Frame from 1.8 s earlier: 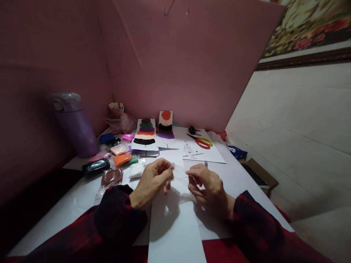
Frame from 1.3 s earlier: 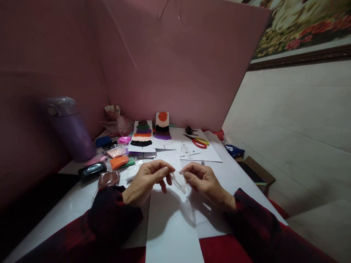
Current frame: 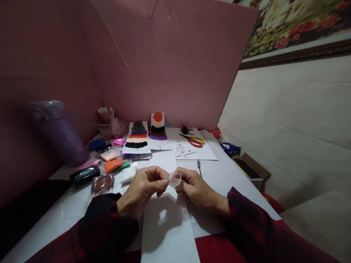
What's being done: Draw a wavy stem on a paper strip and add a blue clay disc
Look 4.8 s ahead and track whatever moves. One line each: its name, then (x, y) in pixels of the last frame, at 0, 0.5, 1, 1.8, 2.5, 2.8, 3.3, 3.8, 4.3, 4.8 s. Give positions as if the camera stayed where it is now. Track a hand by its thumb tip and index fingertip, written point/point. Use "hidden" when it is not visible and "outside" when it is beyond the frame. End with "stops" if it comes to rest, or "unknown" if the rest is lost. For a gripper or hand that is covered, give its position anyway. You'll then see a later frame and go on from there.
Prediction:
left hand: (172, 181)/(165, 182) (164, 174)/(158, 176) (170, 173)/(168, 170) (161, 170)/(158, 170) (168, 176)/(170, 177) (166, 185)/(169, 181) (176, 182)/(170, 184) (173, 176)/(167, 179) (177, 178)/(173, 183) (171, 186)/(165, 189)
right hand: (175, 182)/(175, 186) (179, 174)/(179, 180) (182, 169)/(183, 175) (182, 172)/(185, 178) (178, 173)/(178, 177) (182, 168)/(184, 173) (179, 173)/(179, 178) (181, 171)/(180, 175) (180, 170)/(180, 172) (172, 178)/(181, 179)

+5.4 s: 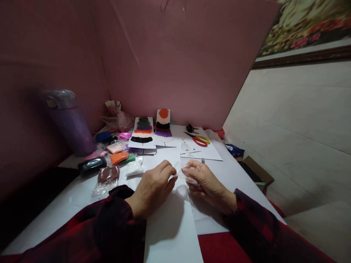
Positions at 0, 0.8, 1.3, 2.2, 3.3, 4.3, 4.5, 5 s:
crumpled clear plastic bag: (182, 176) (181, 176) (178, 178) (181, 185) (187, 190) (181, 181) (180, 182) (177, 185)
left hand: (175, 178)/(177, 181) (172, 173)/(174, 177) (166, 175)/(171, 178) (170, 179)/(177, 175) (171, 178)/(179, 179) (178, 177)/(178, 181) (178, 176)/(177, 176) (168, 181)/(174, 184)
right hand: (181, 168)/(188, 171) (181, 168)/(189, 169) (179, 172)/(187, 175) (180, 178)/(186, 180) (182, 181)/(193, 181) (184, 177)/(188, 175) (180, 176)/(187, 177) (179, 187)/(178, 188)

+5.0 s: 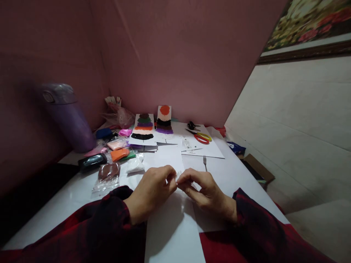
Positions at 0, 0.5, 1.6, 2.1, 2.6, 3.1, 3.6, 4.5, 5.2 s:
crumpled clear plastic bag: (179, 183) (179, 176) (184, 191) (193, 195) (192, 198) (192, 199) (187, 195) (186, 187) (188, 187)
left hand: (170, 178)/(175, 182) (175, 167)/(178, 168) (179, 178)/(179, 180) (183, 186)/(180, 187) (177, 185)/(180, 188) (181, 187)/(182, 193) (173, 175)/(174, 180) (178, 173)/(178, 176) (177, 176)/(177, 174)
right hand: (181, 184)/(179, 186) (189, 178)/(183, 179) (183, 184)/(187, 184) (189, 185)/(188, 185) (188, 188)/(188, 188) (187, 189)/(187, 187) (186, 186)/(188, 185) (185, 180)/(186, 179) (187, 167)/(190, 173)

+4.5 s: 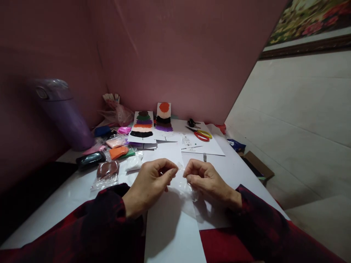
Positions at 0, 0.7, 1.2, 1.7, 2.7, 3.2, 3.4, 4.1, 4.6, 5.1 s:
crumpled clear plastic bag: (185, 185) (188, 184) (191, 190) (187, 212) (182, 185) (183, 184) (182, 185) (183, 189) stops
left hand: (177, 171)/(178, 174) (177, 173)/(177, 172) (181, 176)/(181, 180) (189, 183)/(177, 186) (178, 166)/(173, 172) (179, 167)/(174, 171) (179, 168)/(173, 172) (180, 172)/(178, 176) (181, 173)/(178, 179) (182, 172)/(180, 176)
right hand: (185, 178)/(186, 177) (187, 165)/(190, 170) (189, 174)/(182, 169) (191, 187)/(198, 187) (186, 170)/(187, 170) (189, 165)/(191, 172) (187, 168)/(189, 172) (184, 172)/(185, 174) stops

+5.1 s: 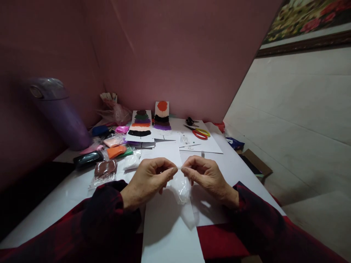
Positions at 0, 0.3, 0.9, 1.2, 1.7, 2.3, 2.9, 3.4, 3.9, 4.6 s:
crumpled clear plastic bag: (180, 187) (180, 189) (179, 191) (180, 183) (180, 189) (181, 189) (181, 193) (180, 182) (180, 177) (180, 179)
left hand: (179, 170)/(178, 174) (181, 171)/(179, 176) (179, 176)/(177, 182) (180, 169)/(176, 170) (181, 169)/(176, 172) (182, 170)/(178, 173) (181, 173)/(177, 176) (179, 166)/(175, 171) (175, 159)/(171, 166) (177, 160)/(172, 168)
right hand: (182, 169)/(183, 173) (180, 171)/(183, 173) (179, 173)/(183, 179) (184, 167)/(186, 171) (182, 170)/(185, 172) (182, 170)/(184, 174) (182, 172)/(184, 176) (184, 165)/(188, 169) (187, 160)/(190, 165) (188, 159)/(188, 165)

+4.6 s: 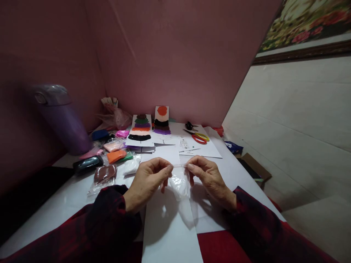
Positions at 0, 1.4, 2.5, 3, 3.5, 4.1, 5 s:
red and yellow scissors: (198, 137) (198, 137) (198, 137) (198, 137) (197, 134) (198, 133) (191, 128)
right hand: (187, 164)/(188, 171) (183, 171)/(188, 177) (203, 133)/(205, 136) (194, 145)/(193, 147) (199, 137)/(197, 140) (205, 130)/(204, 130) (195, 132)/(194, 135)

